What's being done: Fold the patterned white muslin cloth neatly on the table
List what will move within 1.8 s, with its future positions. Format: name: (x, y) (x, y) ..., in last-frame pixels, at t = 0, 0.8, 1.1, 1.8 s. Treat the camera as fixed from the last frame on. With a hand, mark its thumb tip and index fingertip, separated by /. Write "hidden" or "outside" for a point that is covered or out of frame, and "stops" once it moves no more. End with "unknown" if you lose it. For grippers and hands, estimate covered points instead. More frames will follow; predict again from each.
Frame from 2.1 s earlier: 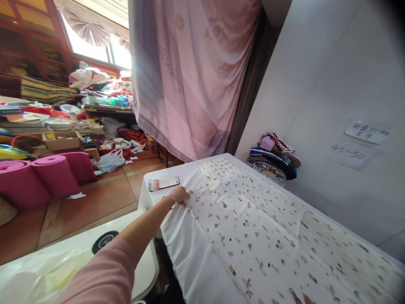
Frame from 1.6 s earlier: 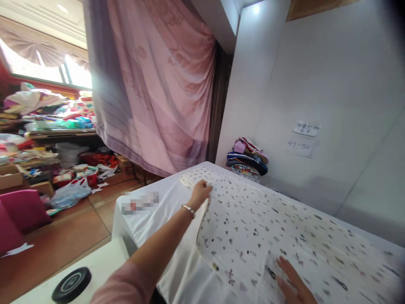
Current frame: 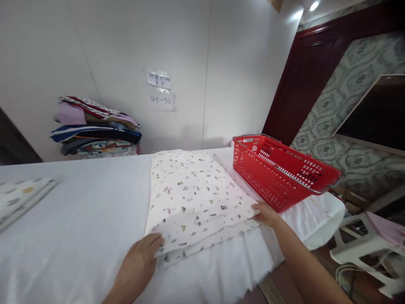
left hand: (145, 256)/(163, 241) (146, 261)/(158, 246) (141, 266)/(155, 251) (179, 244)/(188, 240)
right hand: (251, 204)/(249, 202) (256, 209)/(259, 213) (257, 214)/(260, 218) (257, 215)/(261, 220)

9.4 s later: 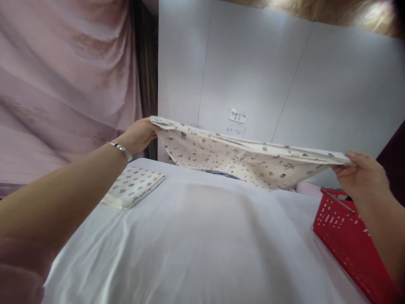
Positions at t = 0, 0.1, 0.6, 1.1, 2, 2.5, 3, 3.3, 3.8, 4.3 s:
white muslin cloth with small plant pattern: (237, 159) (236, 173) (223, 218) (221, 219) (223, 216) stops
left hand: (168, 127)/(172, 121) (169, 153)/(171, 148) (157, 230)/(158, 225) (142, 245)/(154, 235) (215, 249)/(214, 254) (214, 245)/(214, 252) (221, 260)/(221, 254) (222, 254)/(222, 257) (220, 252)/(222, 257) (222, 260)/(223, 259)
right hand: (345, 154)/(357, 156) (334, 179)/(341, 180) (305, 264)/(306, 262) (301, 276)/(300, 277) (250, 258)/(243, 251) (253, 263)/(244, 254) (250, 263)/(243, 257) (248, 264)/(242, 258) (251, 262)/(243, 258) (249, 271)/(244, 266)

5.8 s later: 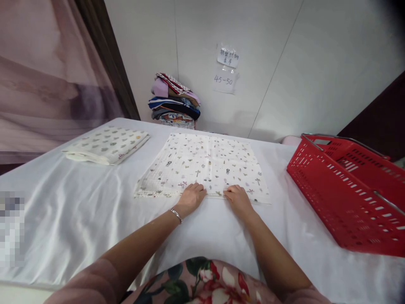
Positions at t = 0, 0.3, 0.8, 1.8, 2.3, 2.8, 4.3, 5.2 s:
left hand: (204, 194)/(203, 197) (205, 194)/(202, 197) (203, 191)/(202, 195) (207, 198)/(210, 193) (205, 197)/(208, 198) (212, 198)/(212, 198) stops

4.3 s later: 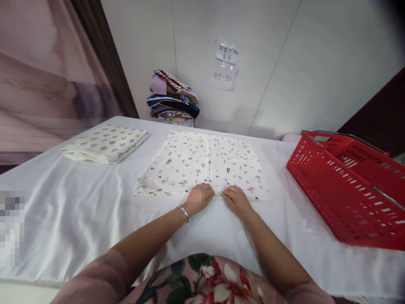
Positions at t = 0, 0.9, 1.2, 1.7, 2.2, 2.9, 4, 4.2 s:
left hand: (214, 193)/(213, 196) (212, 194)/(211, 197) (211, 192)/(211, 195) (214, 198)/(215, 196) (213, 200)/(212, 201) (166, 195)/(168, 195) (175, 192)/(176, 194) (174, 192)/(176, 195)
right hand: (225, 195)/(221, 194) (226, 196)/(221, 196) (225, 197)/(222, 195) (226, 197)/(222, 197) (225, 202)/(221, 199) (225, 202)/(222, 198) (193, 194)/(191, 194) (193, 196)/(190, 195)

